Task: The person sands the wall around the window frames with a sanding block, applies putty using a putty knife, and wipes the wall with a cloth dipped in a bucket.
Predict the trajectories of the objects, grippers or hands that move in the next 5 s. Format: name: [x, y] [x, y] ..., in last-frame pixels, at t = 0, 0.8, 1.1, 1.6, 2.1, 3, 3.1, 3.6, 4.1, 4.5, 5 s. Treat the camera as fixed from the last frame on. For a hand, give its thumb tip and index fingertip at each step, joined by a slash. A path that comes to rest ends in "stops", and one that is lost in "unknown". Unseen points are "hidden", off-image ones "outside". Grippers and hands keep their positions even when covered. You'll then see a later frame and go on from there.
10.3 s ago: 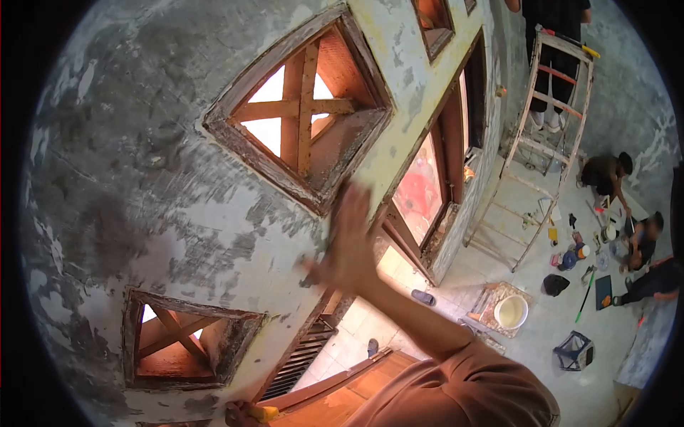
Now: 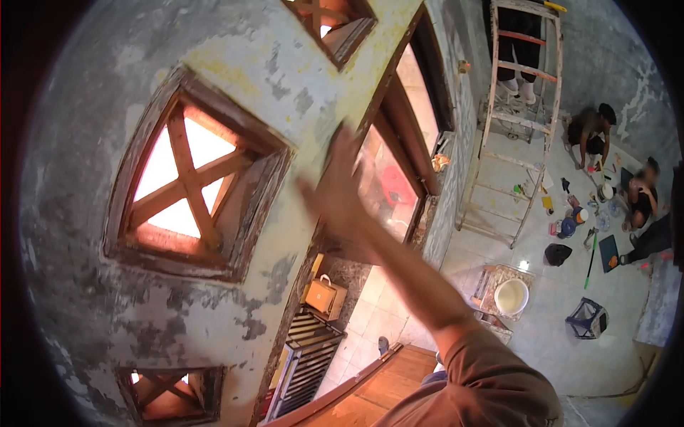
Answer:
yellow cloth: hidden outside [317, 422] [370, 425] outside [358, 416] [354, 425] [394, 366] [412, 167] [333, 111] [303, 148]
grey-brown sanding block: hidden [276, 270] [338, 376] [366, 410] [329, 419] hidden hidden hidden outside [258, 426] [259, 426]

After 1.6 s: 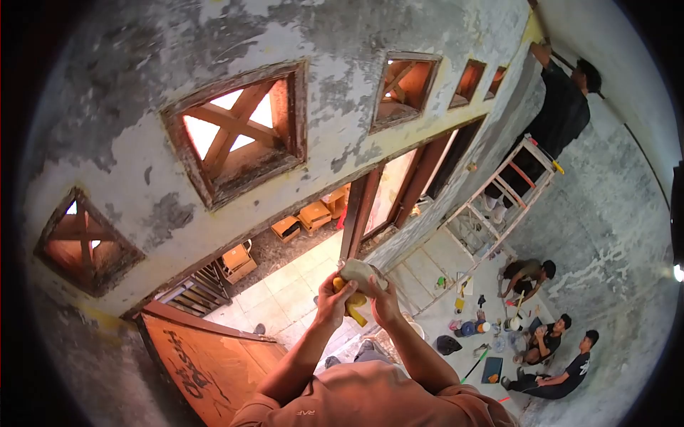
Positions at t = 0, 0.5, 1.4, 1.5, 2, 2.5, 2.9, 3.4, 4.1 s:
yellow cloth: [351, 300] [332, 301] [338, 291] [337, 293] [371, 271] [444, 169] [436, 121] [423, 120] [433, 127]
grey-brown sanding block: [363, 275] [329, 269] hidden hidden hidden [192, 262] [211, 267] [200, 272] [195, 273]
left hand: [353, 280]/[351, 274] [319, 268]/[315, 264] [337, 316]/[334, 313] [324, 315]/[322, 312] [262, 291]/[262, 289] [205, 250]/[209, 257] [200, 246]/[207, 258] [189, 254]/[196, 262] [189, 259]/[193, 259]
right hand: [366, 280]/[360, 269] [333, 305]/[328, 289] [352, 305]/[353, 290] [348, 310]/[349, 293] [378, 270]/[371, 271] [445, 170]/[448, 163] [422, 117]/[441, 119] [410, 120]/[429, 121] [429, 133]/[439, 122]

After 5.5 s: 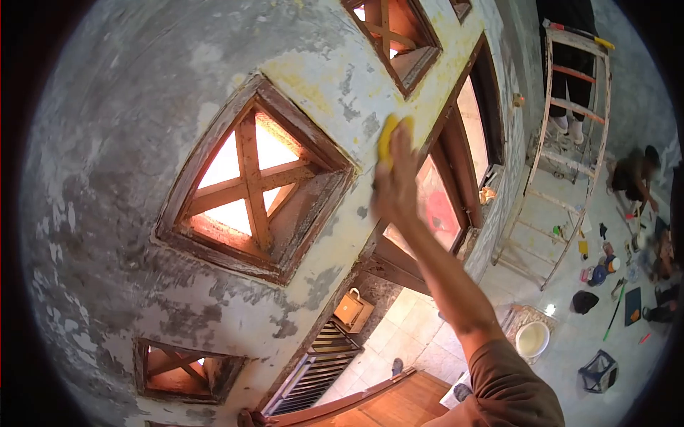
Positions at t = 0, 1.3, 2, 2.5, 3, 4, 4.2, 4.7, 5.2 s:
yellow cloth: [391, 139] [425, 147] [326, 254] [293, 309] [286, 340] [454, 419] [429, 413] [438, 400] [419, 415]
grey-brown sanding block: hidden [259, 421] [257, 420] [259, 421] [260, 418] outside outside outside [508, 415]
left hand: [259, 413]/[248, 407] [244, 410]/[257, 415] [245, 409]/[255, 413] [248, 410]/[258, 417] [247, 408]/[256, 413] [442, 426]/[450, 421] [424, 414]/[438, 415] [434, 408]/[440, 398] [416, 413]/[418, 404]
right hand: [376, 168]/[394, 132] [422, 146]/[435, 131] [334, 266]/[324, 261] [305, 316]/[299, 312] [307, 351]/[297, 339] outside/[479, 404] outside/[472, 415] outside/[472, 426] [507, 415]/[512, 405]

